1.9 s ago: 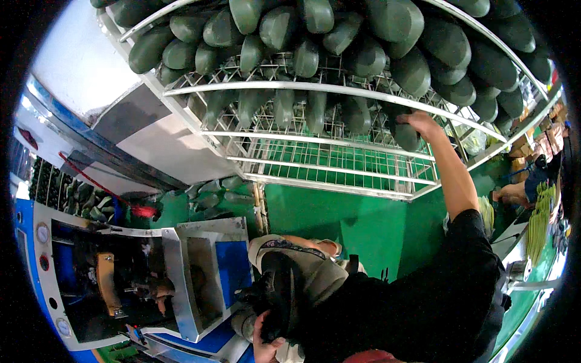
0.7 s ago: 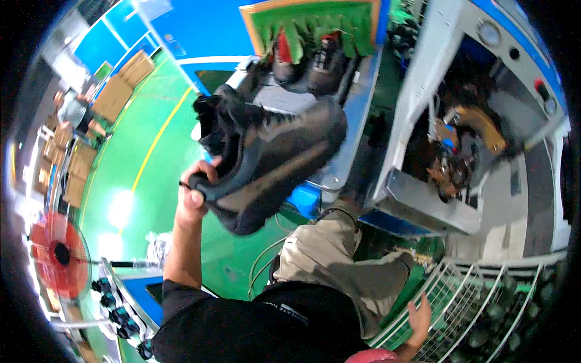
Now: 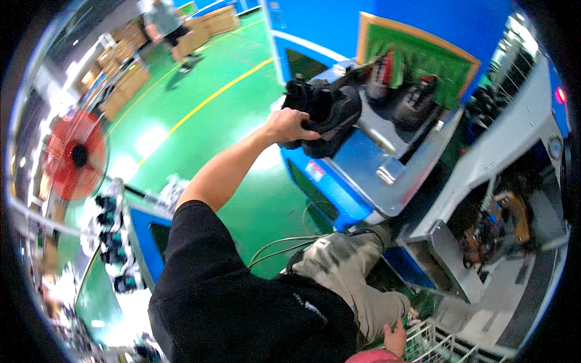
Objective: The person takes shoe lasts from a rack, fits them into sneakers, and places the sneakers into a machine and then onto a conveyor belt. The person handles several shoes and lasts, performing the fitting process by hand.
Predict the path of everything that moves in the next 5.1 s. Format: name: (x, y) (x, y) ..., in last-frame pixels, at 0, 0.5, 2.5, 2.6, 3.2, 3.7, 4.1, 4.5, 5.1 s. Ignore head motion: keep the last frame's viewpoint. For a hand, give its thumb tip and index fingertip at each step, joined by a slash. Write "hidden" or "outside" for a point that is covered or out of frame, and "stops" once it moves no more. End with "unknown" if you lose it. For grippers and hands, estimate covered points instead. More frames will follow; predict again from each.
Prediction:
black and gray sneaker: (332, 118) (145, 215) hidden hidden hidden hidden hidden hidden hidden
black and gray sneaker: (298, 104) (105, 230) hidden hidden hidden hidden hidden hidden hidden
black and gray sneaker: (415, 104) (415, 104) (399, 114) (392, 117) (372, 141) (374, 137) (369, 167) (402, 290) (391, 321)
green shoe last: hidden hidden (417, 109) (410, 116) (384, 127) (382, 126) (366, 140) (407, 258) (414, 294)
left hand: (316, 139)/(303, 123) (140, 243)/(125, 236) (386, 119)/(389, 97) (380, 122)/(384, 101) (361, 138)/(356, 115) (365, 145)/(360, 110) (352, 163)/(349, 143) (376, 268)/(395, 253) (391, 275)/(401, 260)
right hand: (385, 328)/(402, 319) (390, 286)/(401, 270) (463, 275)/(456, 283) (463, 276)/(456, 283) (466, 272)/(460, 279) (465, 273)/(458, 281) (441, 281)/(445, 279) (396, 305)/(396, 285) (402, 334)/(405, 316)

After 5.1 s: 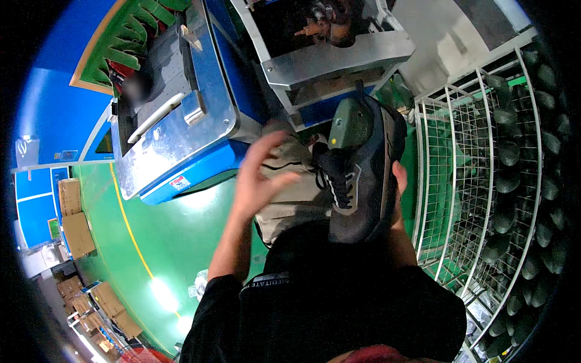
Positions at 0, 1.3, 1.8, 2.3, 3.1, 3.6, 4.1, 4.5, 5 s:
black and gray sneaker: (365, 171) (338, 170) (328, 168) (357, 170) (335, 165) (364, 160) (401, 106) outside outside
green shoe last: (349, 125) (307, 127) (302, 131) (338, 118) (310, 123) (342, 115) (359, 67) outside outside
left hand: (290, 161)/(278, 140) (285, 180)/(287, 173) (287, 183)/(288, 181) (314, 177)/(314, 164) (295, 172)/(285, 176) (281, 172)/(292, 167) (342, 145)/(346, 137) (359, 39)/(385, 57) (366, 39)/(387, 56)
right hand: (395, 160)/(374, 145) (352, 155)/(347, 134) (348, 155)/(348, 136) (385, 146)/(362, 142) (357, 151)/(344, 146) (393, 162)/(376, 143) (424, 106)/(423, 71) outside outside

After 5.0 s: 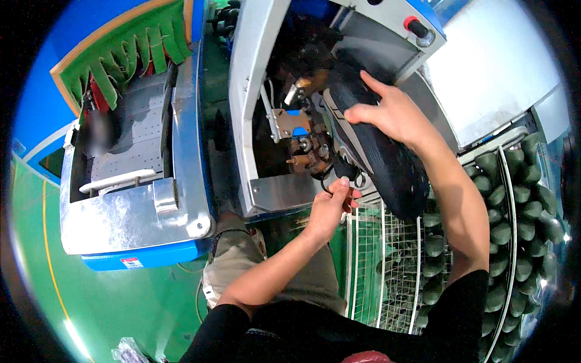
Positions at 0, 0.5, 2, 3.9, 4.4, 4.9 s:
black and gray sneaker: (377, 143) (368, 126) (314, 284) (312, 277) (217, 285) (76, 209)
green shoe last: (327, 118) hidden (484, 240) (415, 332) (437, 326) hidden
left hand: (342, 178)/(352, 192) (329, 217)/(338, 217) (304, 287)/(297, 276) (278, 308)/(287, 293) (163, 323)/(159, 297) (89, 256)/(84, 248)
right hand: (352, 116)/(367, 77) (346, 101)/(359, 66) (386, 207)/(370, 176) (432, 332)/(432, 323) (397, 281)/(409, 263) (332, 181)/(338, 189)

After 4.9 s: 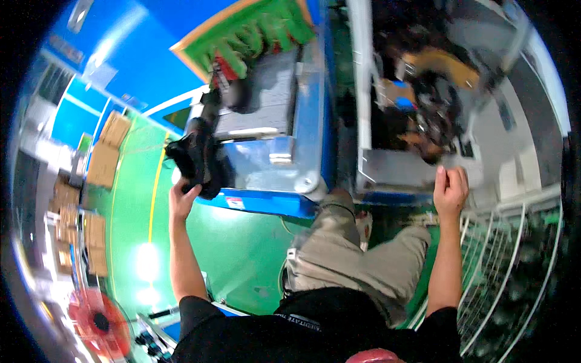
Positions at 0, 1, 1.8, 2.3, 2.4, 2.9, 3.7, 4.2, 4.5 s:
black and gray sneaker: (232, 89) (229, 90) (236, 139) (247, 147) (244, 146) (250, 148) (257, 144) (268, 200) (357, 234)
green shoe last: hidden hidden (226, 116) (239, 116) (236, 117) (248, 122) (252, 116) (247, 168) (336, 207)
left hand: (199, 189)/(196, 183) (247, 99)/(222, 100) (257, 175)/(220, 165) (251, 142)/(218, 138) (245, 144)/(214, 135) (249, 156)/(232, 143) (257, 145)/(237, 142) (245, 203)/(255, 192) (322, 249)/(319, 222)
right hand: (441, 169)/(445, 180) (441, 178)/(444, 189) (434, 161)/(437, 175) (436, 160)/(439, 175) (437, 160)/(441, 175) (444, 166)/(446, 177) (440, 163)/(444, 177) (328, 263)/(351, 219) (364, 255)/(386, 212)

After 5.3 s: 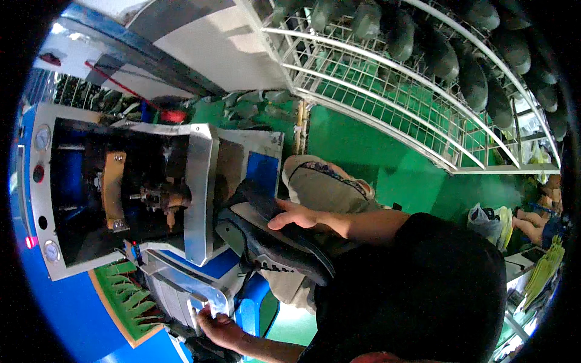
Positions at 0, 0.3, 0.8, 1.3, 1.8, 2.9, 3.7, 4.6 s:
black and gray sneaker: (272, 238) (273, 237) (290, 228) (285, 237) (293, 249) (295, 236) (184, 194) (137, 171)
green shoe last: (231, 236) (231, 237) (234, 232) (226, 257) (239, 263) (233, 268) (119, 333) (116, 336)
left hand: (200, 318)/(198, 308) (267, 270)/(255, 264) (272, 264)/(271, 258) (272, 268)/(263, 267) (298, 283)/(296, 280) (293, 270)/(290, 261) (224, 237)/(228, 234) (190, 196)/(191, 180)
right hand: (270, 226)/(257, 208) (273, 230)/(267, 198) (288, 215)/(282, 191) (282, 221)/(278, 200) (281, 220)/(278, 233) (287, 207)/(278, 218) (167, 197)/(148, 135) (114, 203)/(92, 158)

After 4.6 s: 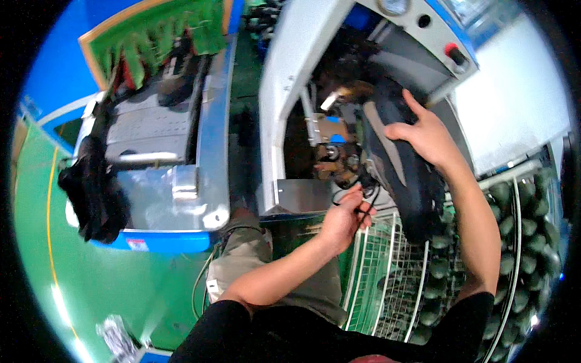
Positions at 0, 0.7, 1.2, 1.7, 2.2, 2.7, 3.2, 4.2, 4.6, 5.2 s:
black and gray sneaker: (91, 191) (91, 191) (91, 191) (91, 191) (91, 191) (91, 191) (91, 191) (91, 191) (91, 191) (77, 178)
black and gray sneaker: (401, 159) (393, 150) (413, 195) (345, 291) (309, 289) (320, 290) (319, 284) (332, 284) (271, 294) (112, 174)
green shoe last: (360, 132) (497, 270) hidden hidden (423, 208) (443, 319) outside hidden hidden hidden
left hand: (358, 194)/(363, 189) (335, 233)/(345, 235) (342, 234)/(348, 234) (326, 251)/(338, 262) (303, 298)/(304, 276) (302, 309)/(311, 286) (283, 301)/(300, 282) (304, 314)/(310, 289) (232, 324)/(229, 292) (117, 219)/(100, 204)
right hand: (394, 133)/(412, 98) (386, 117)/(406, 87) (414, 195)/(460, 169) (365, 320)/(390, 289) (403, 178)/(382, 157) (375, 325)/(401, 300) outside (416, 361)/(420, 361) (396, 300)/(404, 290) (351, 277)/(356, 256)

